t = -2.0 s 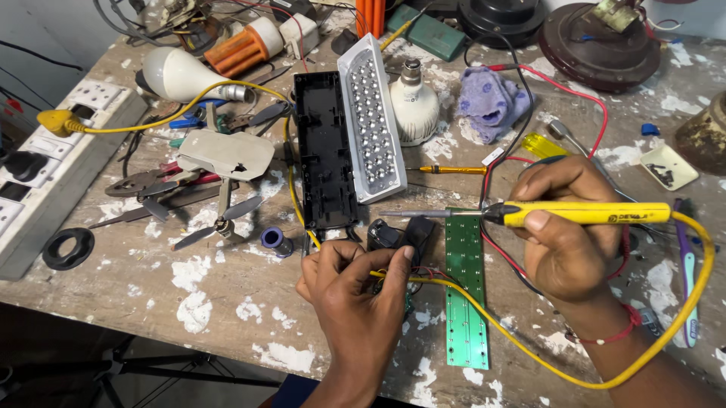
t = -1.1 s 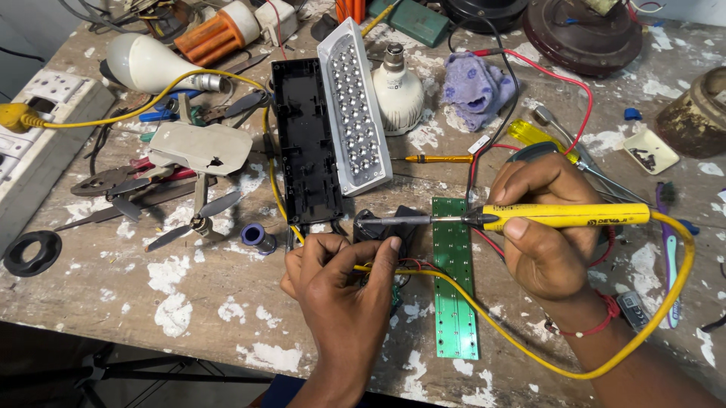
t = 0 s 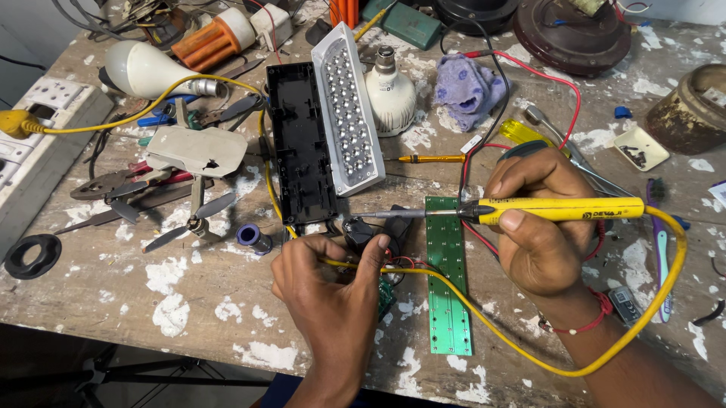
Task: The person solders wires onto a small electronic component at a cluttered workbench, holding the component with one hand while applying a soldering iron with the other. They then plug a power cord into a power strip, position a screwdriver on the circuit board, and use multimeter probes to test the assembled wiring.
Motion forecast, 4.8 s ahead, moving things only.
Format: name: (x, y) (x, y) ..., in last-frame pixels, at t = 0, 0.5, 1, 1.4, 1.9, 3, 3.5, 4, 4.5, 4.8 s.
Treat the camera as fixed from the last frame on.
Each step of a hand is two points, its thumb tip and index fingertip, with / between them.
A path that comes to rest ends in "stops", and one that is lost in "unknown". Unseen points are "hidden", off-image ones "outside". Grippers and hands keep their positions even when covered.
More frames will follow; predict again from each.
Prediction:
yellow soldering iron: (532, 210) (532, 209) (541, 202) (582, 195) (591, 199) (611, 191) (617, 194) (616, 202) (591, 210) (585, 209)
small black component with wires and circuit board: (361, 235) (361, 230) (361, 232) (369, 236) (378, 245) (374, 241) (366, 242) stops
left hand: (382, 244)/(342, 256) (381, 239)/(327, 221) (389, 244)/(333, 247) (427, 261)/(401, 257) (413, 261)/(399, 261) (397, 256)/(385, 264) (422, 242)/(349, 232) (405, 242)/(348, 233) (392, 242)/(338, 238) (391, 238)/(345, 222)
right hand: (513, 220)/(508, 197) (510, 218)/(507, 196) (520, 209)/(519, 188) (571, 190)/(571, 177) (581, 196)/(577, 181) (604, 186)/(599, 167) (612, 192)/(601, 174) (614, 197)/(603, 181) (588, 207)/(580, 189) (579, 208)/(574, 190)

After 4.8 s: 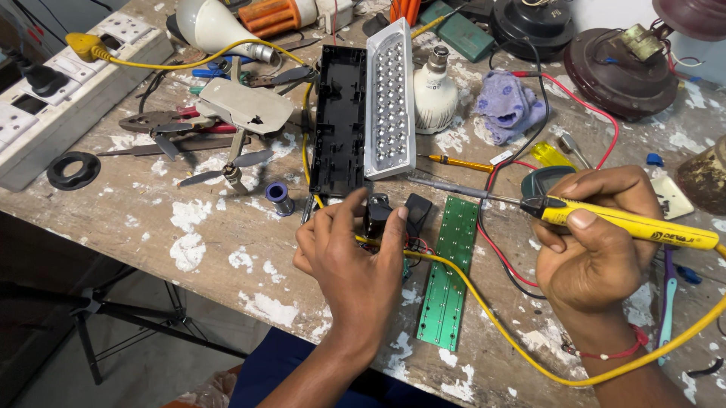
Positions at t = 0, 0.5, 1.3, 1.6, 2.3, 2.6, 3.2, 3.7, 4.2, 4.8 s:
yellow soldering iron: (593, 218) (549, 217) (539, 220) (537, 219) (528, 222) (526, 223) (531, 227) (539, 229) (522, 224) (528, 217)
right hand: (588, 214)/(586, 199) (528, 220)/(533, 198) (515, 224)/(520, 203) (512, 220)/(517, 200) (503, 224)/(510, 205) (500, 225)/(508, 206) (504, 229)/(513, 208) (507, 228)/(519, 206) (493, 223)/(506, 202) (501, 216)/(513, 193)

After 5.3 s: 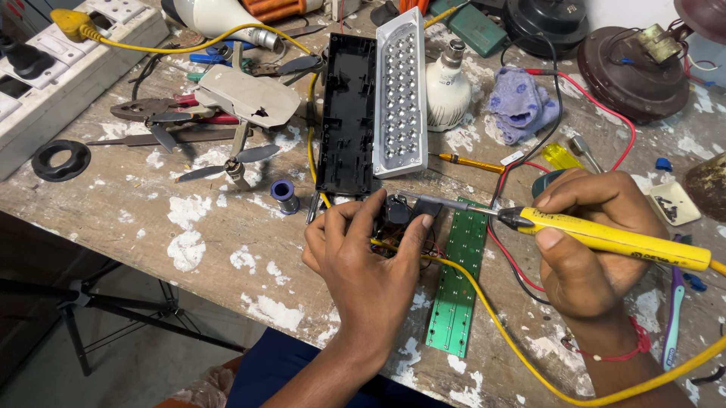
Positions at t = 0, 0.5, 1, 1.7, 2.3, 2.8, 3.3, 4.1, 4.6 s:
yellow soldering iron: (576, 230) (590, 221) (602, 219) (610, 208) (618, 219) (616, 217) (608, 214) (611, 221) (612, 224)
left hand: (425, 227)/(380, 198) (432, 232)/(369, 191) (414, 253)/(418, 229) (426, 243)/(412, 258) (440, 232)/(421, 256) (417, 251)/(429, 227) (416, 244)/(420, 229) (440, 237)/(427, 244) (426, 249)/(412, 252)
right hand: (551, 231)/(558, 207) (573, 221)/(576, 200) (589, 211)/(594, 194) (605, 196)/(603, 189) (610, 210)/(608, 199) (608, 206)/(605, 196) (599, 206)/(596, 198) (600, 211)/(600, 201) (598, 214)/(601, 197)

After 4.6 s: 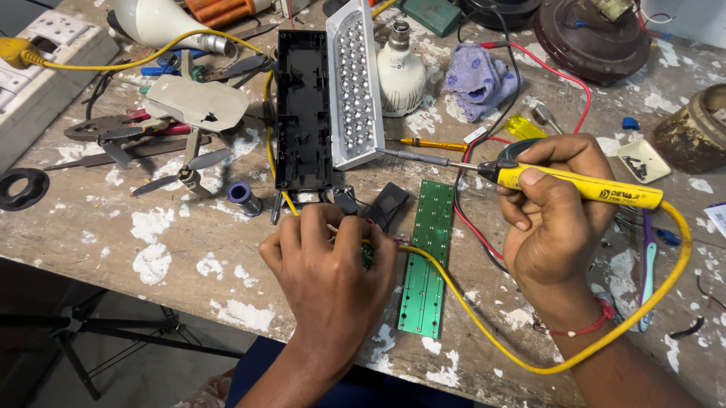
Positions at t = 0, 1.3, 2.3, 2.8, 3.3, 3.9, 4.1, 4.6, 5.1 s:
yellow soldering iron: (549, 185) (515, 196) (507, 206) (513, 207) (507, 198) (498, 202) stops
left hand: (376, 232)/(362, 236) (365, 221)/(351, 227) (363, 221)/(345, 225) (363, 224)/(345, 206) (362, 219)/(346, 202) stops
right hand: (536, 177)/(536, 159) (501, 194)/(505, 175) (491, 207)/(496, 188) (495, 206)/(500, 188) (483, 200)/(487, 175) (464, 205)/(474, 177) (469, 205)/(476, 181) (471, 207)/(482, 180) (470, 205)/(482, 178)

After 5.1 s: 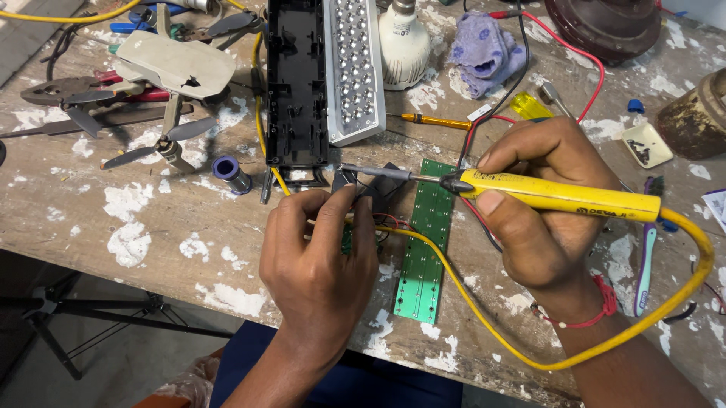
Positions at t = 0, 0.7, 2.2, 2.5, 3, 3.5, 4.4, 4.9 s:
yellow soldering iron: (524, 192) (523, 191) (513, 187) (528, 186) (518, 185) (517, 185) (548, 187) (563, 192)
small black component with wires and circuit board: (345, 180) (345, 181) (342, 179) (342, 179) (342, 179) (340, 179) (345, 183) (353, 193)
left hand: (362, 201)/(349, 187) (364, 203)/(352, 187) (362, 201)/(350, 186) (361, 203)/(351, 188) (361, 203)/(351, 187) (361, 204)/(349, 188) (365, 208)/(350, 219) (384, 209)/(364, 223)
right hand: (491, 192)/(502, 161) (490, 189)/(496, 164) (484, 186)/(488, 163) (496, 184)/(503, 163) (492, 183)/(495, 161) (489, 183)/(494, 162) (525, 187)/(527, 163) (537, 188)/(544, 173)

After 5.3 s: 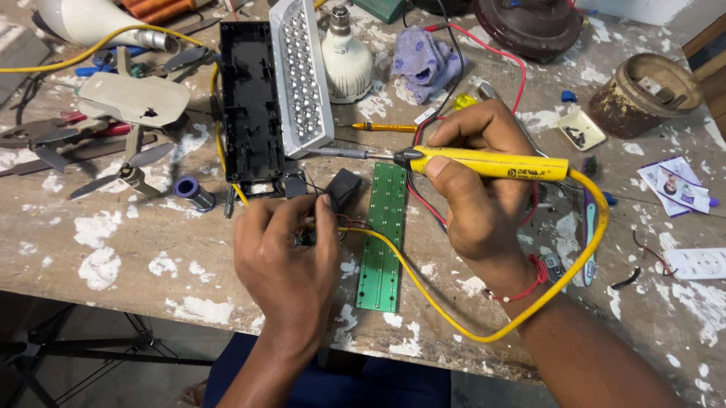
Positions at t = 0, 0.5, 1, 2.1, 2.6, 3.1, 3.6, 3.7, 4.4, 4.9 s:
yellow soldering iron: (461, 162) (455, 103) (445, 33) (408, 71) (415, 70) (422, 73) (435, 74) (431, 76) (427, 89) (435, 89)
small black component with wires and circuit board: (295, 186) (286, 184) (285, 175) (280, 167) (283, 165) (284, 168) (286, 157) stops
left hand: (322, 201)/(312, 203) (308, 202)/(298, 201) (307, 193)/(297, 195) (308, 179)/(271, 182) (301, 181)/(268, 169) (307, 180)/(272, 171) (290, 176)/(275, 167) (292, 175)/(277, 168) (289, 178)/(277, 178) (288, 175)/(278, 177)
right hand: (442, 162)/(445, 148) (437, 105)/(436, 84) (412, 31)/(405, 24) (392, 77)/(385, 57) (398, 78)/(391, 57) (403, 79)/(395, 60) (415, 81)/(409, 63) (411, 82)/(402, 66) (400, 99)/(390, 81) (403, 100)/(395, 82)

